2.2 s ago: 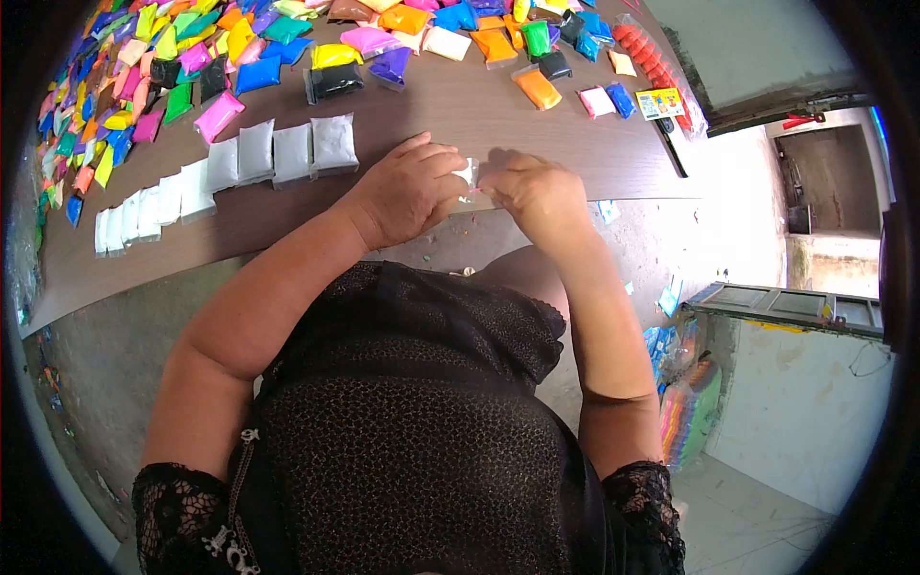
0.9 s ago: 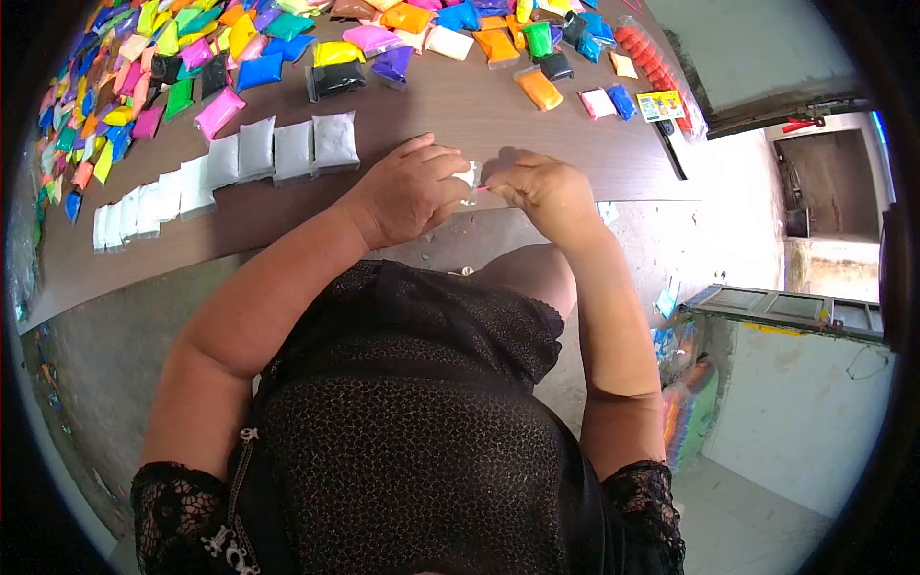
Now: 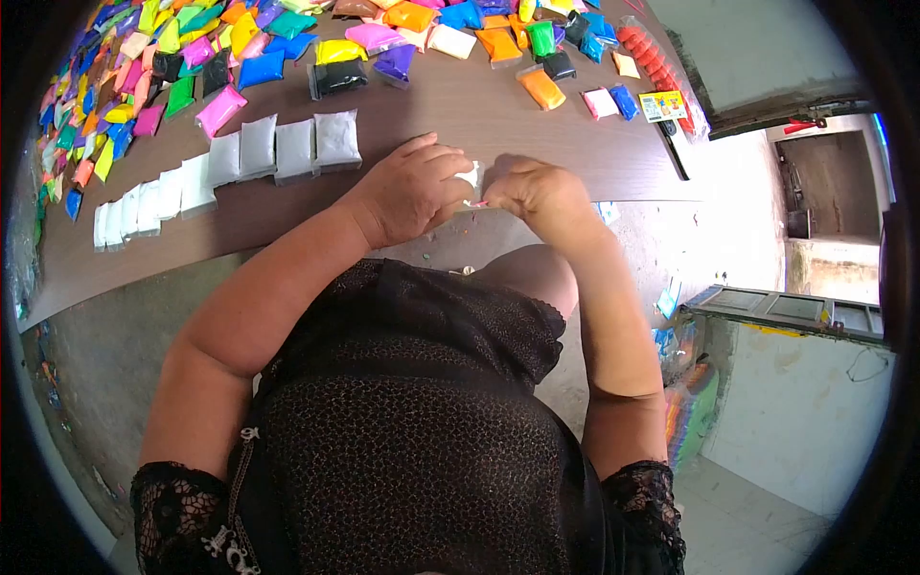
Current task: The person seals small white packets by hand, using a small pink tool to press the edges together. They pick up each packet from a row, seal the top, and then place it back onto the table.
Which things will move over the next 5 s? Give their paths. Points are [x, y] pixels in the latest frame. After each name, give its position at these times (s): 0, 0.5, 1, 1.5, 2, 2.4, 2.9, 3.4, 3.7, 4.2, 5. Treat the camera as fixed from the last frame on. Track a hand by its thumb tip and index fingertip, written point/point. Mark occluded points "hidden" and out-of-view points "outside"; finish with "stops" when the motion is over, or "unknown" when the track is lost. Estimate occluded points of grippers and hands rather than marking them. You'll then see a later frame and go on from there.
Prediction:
small pink tool: [479, 206] [503, 182] [486, 188] stops

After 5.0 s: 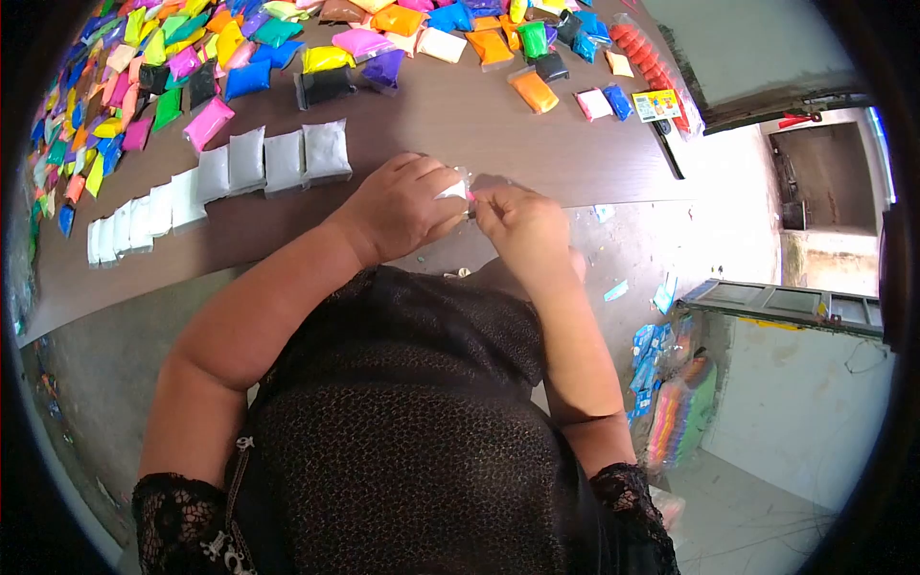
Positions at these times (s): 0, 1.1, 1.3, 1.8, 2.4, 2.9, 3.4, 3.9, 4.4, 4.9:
small pink tool: [473, 197] [478, 199] [473, 203] [477, 196] [473, 199] [473, 195] [471, 194] [474, 191] [486, 175] [498, 159]
right hand: [477, 205]/[482, 202] [486, 211]/[486, 203] [485, 213]/[485, 203] [486, 208]/[485, 201] [485, 207]/[487, 200] [476, 202]/[487, 205] [483, 200]/[486, 197] [486, 199]/[489, 194] [485, 199]/[487, 194] [493, 172]/[492, 165]

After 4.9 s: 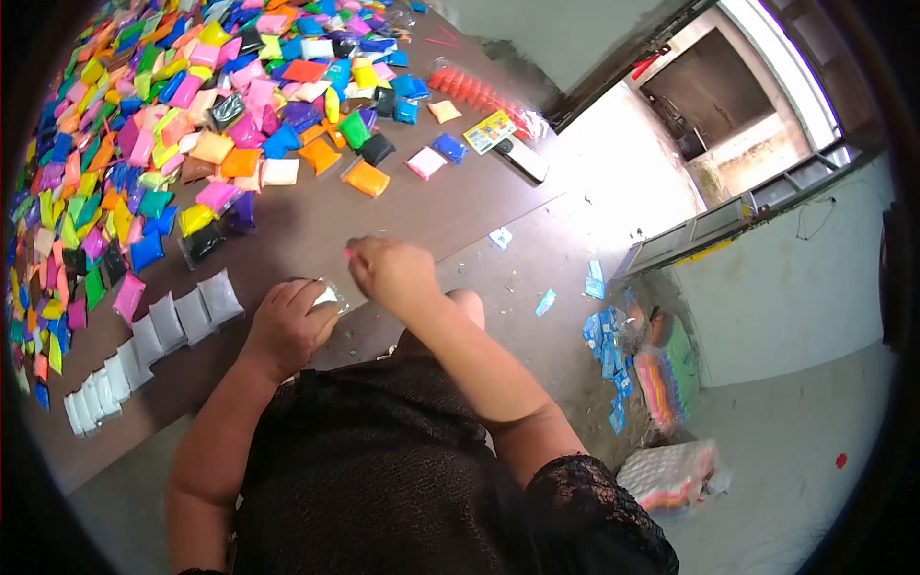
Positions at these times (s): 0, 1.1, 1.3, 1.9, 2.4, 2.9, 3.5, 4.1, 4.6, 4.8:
small pink tool: [351, 254] [365, 280] [372, 275] [358, 279] [346, 282] [346, 281] [343, 283] [338, 284] [348, 280] [348, 282]
left hand: [330, 322]/[333, 311] [308, 290]/[326, 284] [311, 295]/[323, 280] [322, 314]/[326, 300] stops
right hand: [350, 267]/[349, 261] [350, 297]/[350, 298] [355, 295]/[355, 295] [358, 289]/[368, 299] [353, 284]/[353, 281] [353, 286]/[353, 282] [352, 287]/[351, 283] [348, 285]/[349, 281] [356, 284]/[356, 277] [356, 287]/[355, 279]

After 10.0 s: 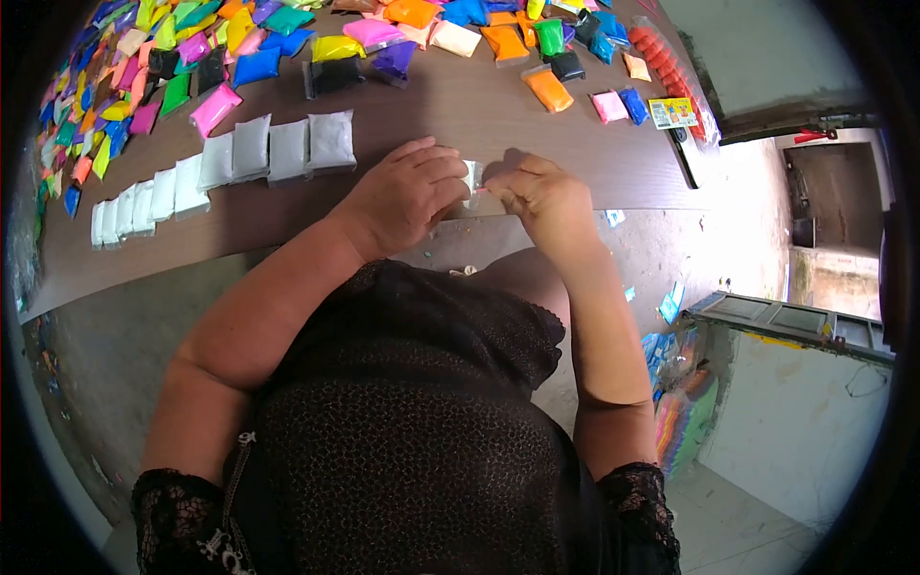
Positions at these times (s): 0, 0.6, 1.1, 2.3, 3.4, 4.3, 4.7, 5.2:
small pink tool: [482, 190] hidden hidden [482, 192] [620, 207] [598, 203] [586, 200] [607, 204]
left hand: [446, 204]/[463, 192] [450, 204]/[460, 193] [446, 204]/[461, 194] [451, 203]/[459, 194] [454, 209]/[462, 195] [476, 258]/[475, 256] [508, 291]/[496, 275] [502, 271]/[497, 261]
right hand: [501, 192]/[493, 184] [506, 196]/[491, 190] [497, 196]/[492, 188] [495, 193]/[491, 189] [617, 216]/[616, 211] [524, 249]/[528, 250] [583, 216]/[583, 212] [598, 216]/[594, 207]

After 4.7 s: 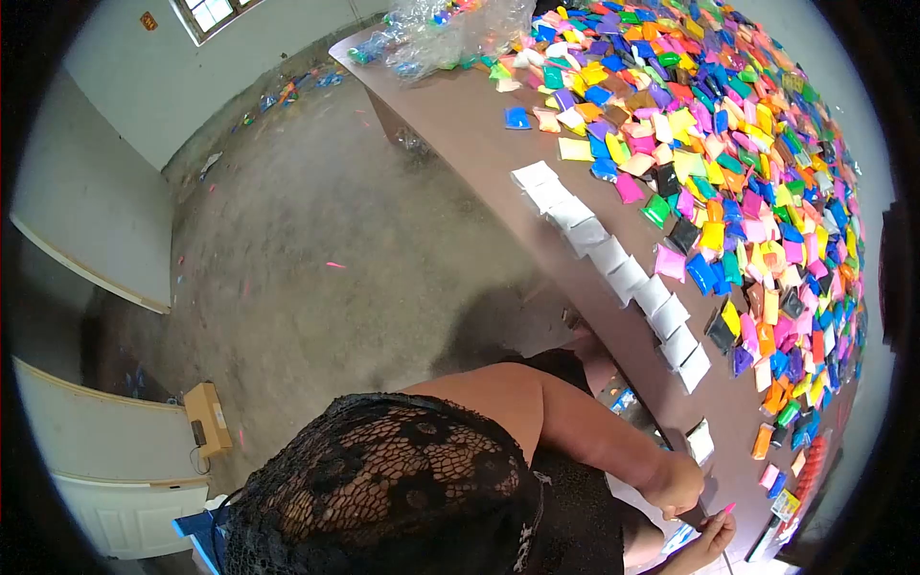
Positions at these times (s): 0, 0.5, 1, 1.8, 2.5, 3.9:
small pink tool: [727, 510] [729, 520] [708, 481] [704, 458] stops
left hand: [662, 518]/[664, 506] [665, 508]/[664, 501] [688, 461]/[702, 459] [683, 458]/[694, 457] stops
right hand: [721, 515]/[718, 515] [722, 522]/[722, 517] [707, 491]/[709, 488] [704, 468]/[704, 467] [704, 469]/[706, 467] [710, 474]/[710, 470]

